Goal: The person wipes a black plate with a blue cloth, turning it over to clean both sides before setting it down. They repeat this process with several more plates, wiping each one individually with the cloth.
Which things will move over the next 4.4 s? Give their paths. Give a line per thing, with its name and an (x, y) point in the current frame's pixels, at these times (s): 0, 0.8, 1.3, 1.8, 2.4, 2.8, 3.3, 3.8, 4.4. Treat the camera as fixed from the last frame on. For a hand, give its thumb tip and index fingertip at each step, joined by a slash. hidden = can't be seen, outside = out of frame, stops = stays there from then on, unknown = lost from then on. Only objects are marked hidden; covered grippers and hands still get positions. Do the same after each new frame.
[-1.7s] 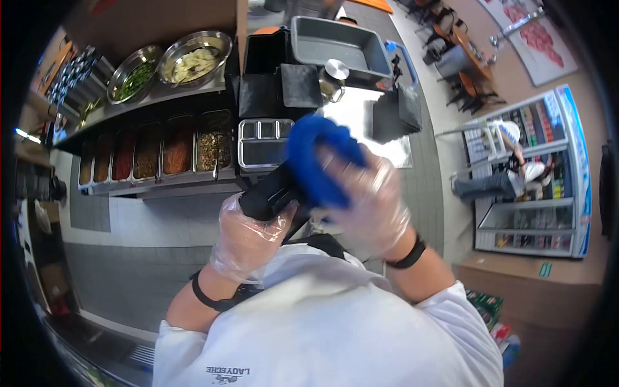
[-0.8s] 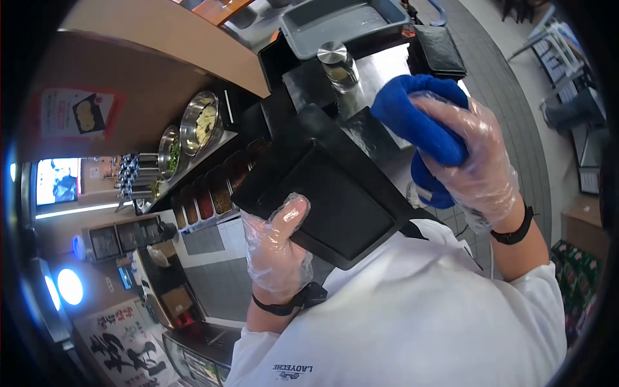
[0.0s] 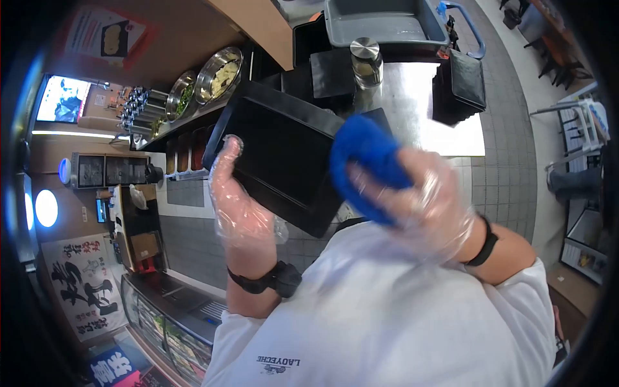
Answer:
blue cloth: (368, 164) (250, 186) (288, 196) (342, 150) (349, 177) (415, 180) (464, 158) (523, 137) (475, 133)
black rectangular plate: (280, 157) (257, 168) (271, 156) (310, 150) (371, 130) (400, 117) (409, 138) (446, 152) (407, 190)
left hand: (232, 141)/(240, 129) (228, 170)/(230, 163) (246, 166)/(235, 143) (292, 164)/(292, 149) (356, 166)/(355, 141) (379, 144)/(370, 123) (386, 164)/(407, 156) (401, 223)/(421, 219) (361, 187)/(364, 170)
right hand: (372, 194)/(351, 180) (272, 200)/(233, 192) (275, 179)/(280, 151) (333, 170)/(333, 134) (362, 207)/(348, 187) (433, 210)/(424, 172) (480, 187)/(478, 164) (514, 159)/(522, 126) (484, 164)/(467, 130)

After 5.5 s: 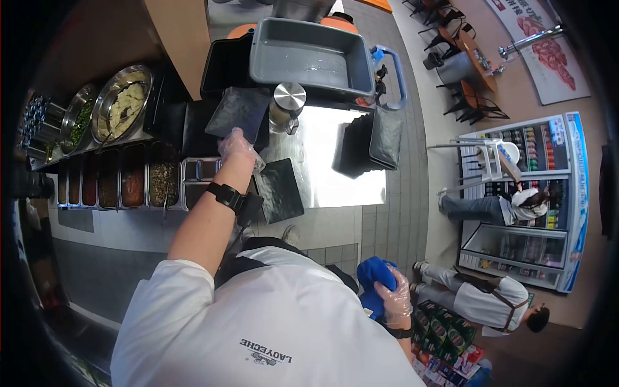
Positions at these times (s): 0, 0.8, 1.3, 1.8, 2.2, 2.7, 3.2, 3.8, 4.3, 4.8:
blue cloth: (375, 283) (384, 277) (390, 279) (386, 274) (378, 264) (373, 263) (345, 276) (282, 306) (240, 298) (320, 287)
black rectangular plate: (238, 114) (255, 120) stops
black rectangular plate: (279, 191) (279, 191) (274, 189) (282, 196) (349, 253) (383, 311) (240, 314) (207, 314) (235, 328) (287, 319)
left hand: (239, 128)/(233, 133) (269, 199)/(251, 191) (255, 202)/(243, 197) (260, 205)/(256, 198) (305, 234)/(319, 235) (301, 289)/(333, 289) (213, 299)/(232, 292) (213, 311)/(213, 292) (236, 318)/(234, 297) (271, 298)/(264, 278)
right hand: (374, 284)/(380, 269) (385, 278)/(387, 263) (391, 278)/(392, 266) (386, 271)/(385, 258) (379, 262)/(376, 248) (373, 260)/(370, 246) (343, 274)/(340, 259) (281, 307)/(280, 278) (255, 303)/(234, 292) (316, 296)/(320, 281)

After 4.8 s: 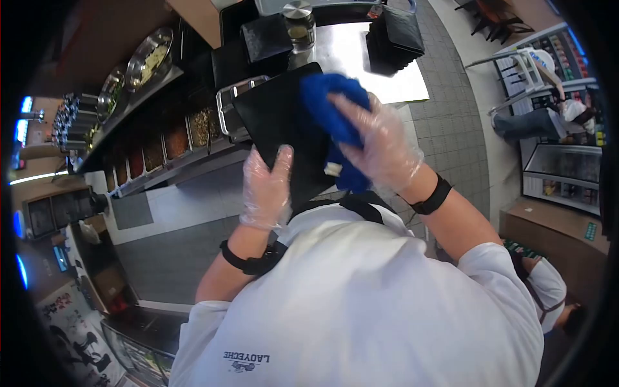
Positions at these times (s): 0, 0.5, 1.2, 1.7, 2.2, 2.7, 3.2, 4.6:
blue cloth: (339, 118) (381, 86) (424, 94) (361, 104) (311, 86) (347, 74) (347, 102) (397, 91)
black rectangular plate: (290, 131) (331, 90) (379, 127) (337, 147) (261, 118) (278, 119) (324, 130) (421, 150)
left hand: (289, 146)/(281, 130) (328, 110)/(311, 100) (359, 159)/(370, 132) (309, 146)/(304, 129) (226, 143)/(212, 130) (228, 150)/(224, 120) (303, 127)/(308, 112) (422, 137)/(424, 115)
right hand: (341, 141)/(331, 101) (384, 133)/(384, 83) (427, 103)/(421, 65) (372, 156)/(365, 90) (310, 104)/(304, 75) (333, 98)/(345, 67) (357, 127)/(342, 84) (415, 124)/(399, 88)

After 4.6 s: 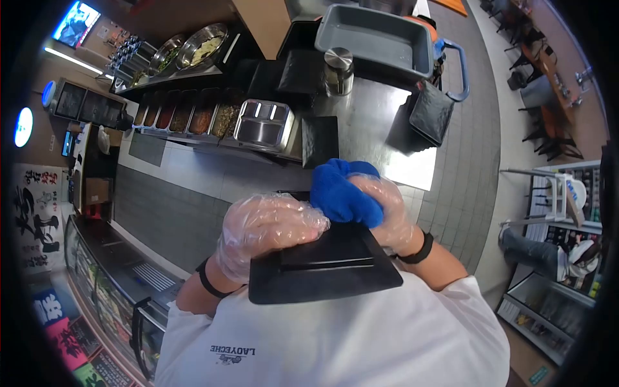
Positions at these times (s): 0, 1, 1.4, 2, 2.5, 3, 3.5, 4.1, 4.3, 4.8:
blue cloth: (343, 192) (238, 176) (251, 228) (329, 277) (377, 342) (386, 326) (354, 304) (237, 280) (210, 270) (191, 260)
black rectangular plate: (321, 253) (202, 231) (199, 254) (278, 321) (325, 328) (346, 360) (333, 358) (212, 309) (188, 293) (184, 258)
left hand: (306, 248)/(317, 232) (181, 222)/(184, 214) (187, 240)/(185, 233) (271, 311)/(277, 309) (323, 317)/(334, 313) (340, 351)/(350, 350) (324, 349)/(335, 348) (204, 293)/(207, 290) (181, 273)/(181, 270) (168, 260)/(164, 242)
right hand: (346, 227)/(344, 190) (236, 200)/(234, 182) (243, 245)/(241, 219) (311, 294)/(323, 284) (360, 349)/(374, 349) (376, 350)/(387, 331) (345, 314)/(360, 305) (240, 298)/(235, 282) (210, 285)/(207, 270) (185, 267)/(193, 245)

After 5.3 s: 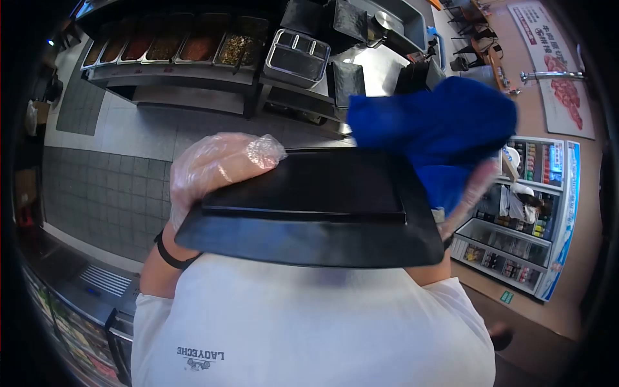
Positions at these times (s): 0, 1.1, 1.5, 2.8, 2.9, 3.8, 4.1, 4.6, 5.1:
blue cloth: (440, 131) (395, 229) (400, 195) (503, 186) (502, 181) (437, 167) (441, 186) (458, 221) (470, 230)
black rectangular plate: (309, 201) (361, 232) (375, 194) (486, 175) (491, 178) (415, 220) (397, 209) (438, 218) (461, 235)
left hand: (270, 202)/(274, 166) (342, 214)/(351, 186) (372, 164)/(359, 161) (467, 156)/(461, 150) (480, 166)/(475, 158) (395, 220)/(397, 207) (368, 194)/(377, 176) (420, 210)/(435, 203) (453, 231)/(464, 226)
right hand: (503, 170)/(467, 108) (414, 262)/(400, 202) (413, 206)/(404, 173) (497, 211)/(506, 179) (495, 203)/(506, 176) (425, 190)/(445, 156) (416, 212)/(449, 176) (442, 235)/(464, 221) (457, 240)/(477, 231)

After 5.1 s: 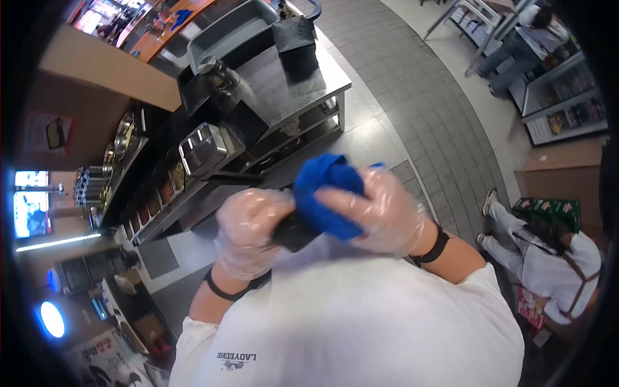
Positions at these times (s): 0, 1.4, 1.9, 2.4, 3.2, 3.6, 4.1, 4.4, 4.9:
blue cloth: (329, 193) (187, 224) (179, 229) (193, 217) (348, 143) (344, 172) (223, 226) (184, 218) (183, 209)
black rectangular plate: (298, 221) (182, 262) (181, 249) (178, 236) (308, 205) (273, 224) (187, 261) (173, 264) (176, 229)
left hand: (294, 219)/(287, 207) (179, 263)/(171, 250) (179, 237)/(176, 235) (177, 240)/(167, 238) (249, 215)/(257, 201) (238, 218)/(240, 209) (174, 264)/(169, 248) (161, 268)/(156, 255) (174, 233)/(166, 220)
right hand: (332, 219)/(318, 196) (181, 242)/(198, 226) (194, 241)/(166, 228) (193, 235)/(195, 211) (364, 184)/(337, 139) (342, 199)/(310, 167) (230, 243)/(205, 226) (197, 233)/(177, 216) (197, 221)/(171, 214)

